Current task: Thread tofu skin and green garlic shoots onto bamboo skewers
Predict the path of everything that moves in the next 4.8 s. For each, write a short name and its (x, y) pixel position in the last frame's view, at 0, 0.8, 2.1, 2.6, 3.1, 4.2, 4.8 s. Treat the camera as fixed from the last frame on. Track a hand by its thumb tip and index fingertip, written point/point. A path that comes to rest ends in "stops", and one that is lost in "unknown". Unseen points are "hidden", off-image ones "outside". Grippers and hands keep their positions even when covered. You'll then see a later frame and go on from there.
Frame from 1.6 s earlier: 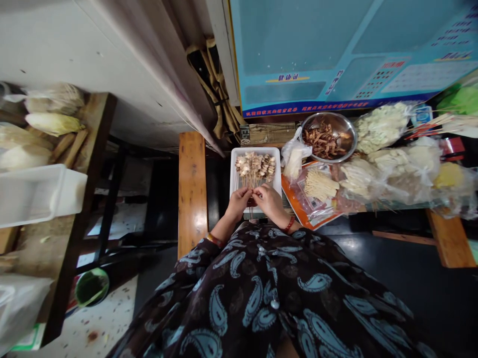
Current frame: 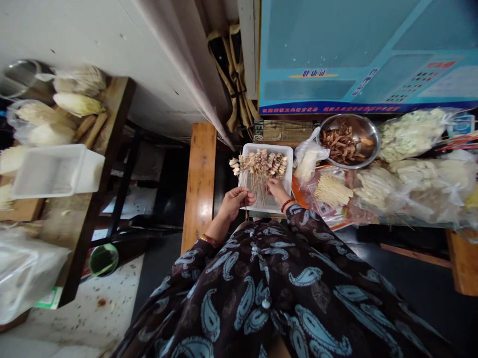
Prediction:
bunch of mushroom skewers: (248, 168) (249, 169) (271, 164) (276, 161) (283, 160) (265, 170) (267, 170)
left hand: (250, 192)/(249, 192) (251, 192)/(248, 193) (280, 185)/(275, 186) (296, 183)/(292, 181) (293, 180)/(290, 179) (277, 193)/(274, 194) (280, 194)/(274, 196)
right hand: (265, 181)/(264, 183) (265, 179)/(266, 185) (277, 176)/(273, 177) (289, 173)/(287, 174) (303, 190)/(299, 189) (276, 183)/(273, 184) (285, 184)/(280, 184)

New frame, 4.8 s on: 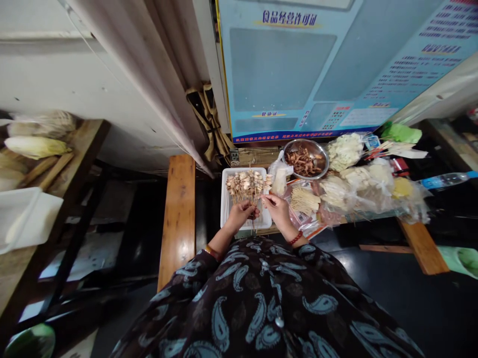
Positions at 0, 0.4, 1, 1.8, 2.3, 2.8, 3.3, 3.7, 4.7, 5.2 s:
left hand: (259, 206)/(255, 209) (260, 211)/(257, 214) (257, 210)/(255, 212) (263, 207)/(261, 211) (262, 208)/(262, 211) (261, 204)/(261, 205) (262, 203)/(263, 201) (262, 204)/(259, 207) (259, 192)/(255, 195) unknown
right hand: (262, 198)/(259, 198) (256, 202)/(254, 203) (258, 197)/(257, 200) (261, 195)/(261, 198) (260, 196)/(260, 194) (265, 196)/(265, 196) (259, 199)/(260, 200) (256, 200)/(255, 197) (266, 206)/(263, 206) (260, 203)/(257, 203)

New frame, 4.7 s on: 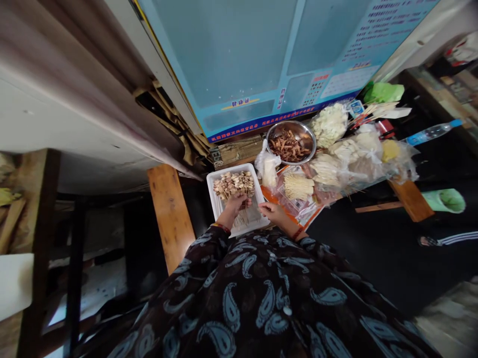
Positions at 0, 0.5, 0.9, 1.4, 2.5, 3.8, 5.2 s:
right hand: (261, 209)/(258, 208) (254, 207)/(251, 207) (266, 196)/(267, 203) (331, 182)/(333, 193) outside outside outside

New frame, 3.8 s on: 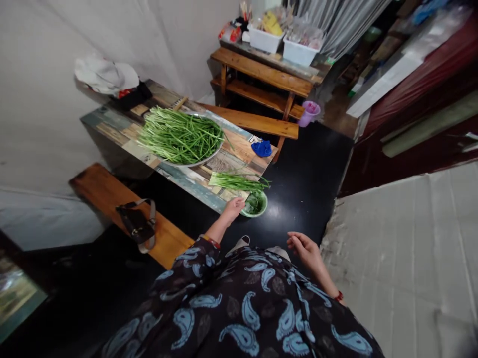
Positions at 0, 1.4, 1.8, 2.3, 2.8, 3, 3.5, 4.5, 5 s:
skewered bunch of green garlic shoots: (238, 183) (238, 183) (241, 173) (251, 119) (255, 101) (258, 93) (255, 104) (231, 109) (240, 159)
left hand: (246, 201)/(244, 198) (216, 173)/(216, 177) (231, 160)/(229, 163) (245, 78)/(242, 87) (249, 49)/(254, 60) (261, 43)/(260, 54) (253, 54)/(253, 64) (211, 56)/(214, 70) unknown
right hand: (291, 234)/(287, 233) (277, 123)/(277, 129) (245, 133)/(239, 137) (246, 86)/(252, 89) (252, 63)/(252, 72) (259, 56)/(260, 65) (251, 60)/(254, 70) (214, 65)/(217, 72) (206, 93)/(209, 102)

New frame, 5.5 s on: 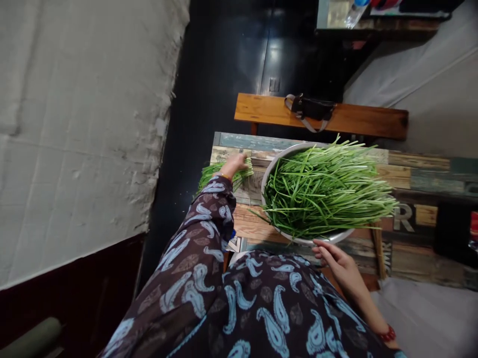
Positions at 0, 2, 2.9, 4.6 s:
left hand: (247, 167)/(247, 159) (259, 183)/(252, 170) (351, 252)/(348, 239) (345, 272)/(344, 265)
right hand: (320, 248)/(313, 242) (348, 241)/(342, 240) (385, 238)/(376, 235) (401, 243)/(394, 245)

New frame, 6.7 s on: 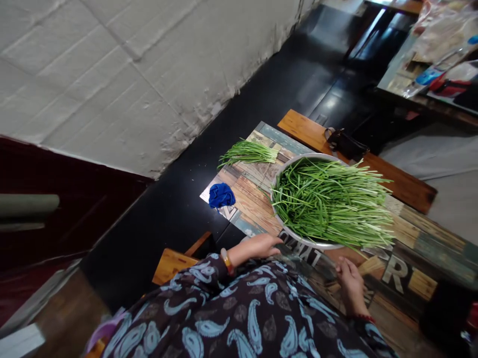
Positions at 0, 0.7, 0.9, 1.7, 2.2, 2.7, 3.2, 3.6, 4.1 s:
single bamboo skewer: hidden (363, 262) (386, 268) (396, 259) (396, 257) (394, 262) (421, 277) (421, 286) (404, 276)
single green garlic shoot: hidden (348, 236) (360, 239) (338, 232) (348, 235) (354, 244) (381, 253) (398, 264) (383, 258)
left hand: (281, 254)/(286, 246) (346, 243)/(349, 243) (351, 248)/(360, 247) (321, 234)/(321, 236) (332, 233)/(330, 235) (365, 238)/(367, 238) (410, 269)/(391, 263) (430, 279)/(408, 269) (420, 274)/(398, 264)
right hand: (342, 260)/(340, 259) (365, 265)/(354, 260) (385, 264)/(369, 259) (391, 255)/(378, 248) (390, 252)/(378, 246) (390, 260)/(376, 254) (430, 279)/(407, 257) (425, 293)/(405, 268) (404, 285)/(391, 260)

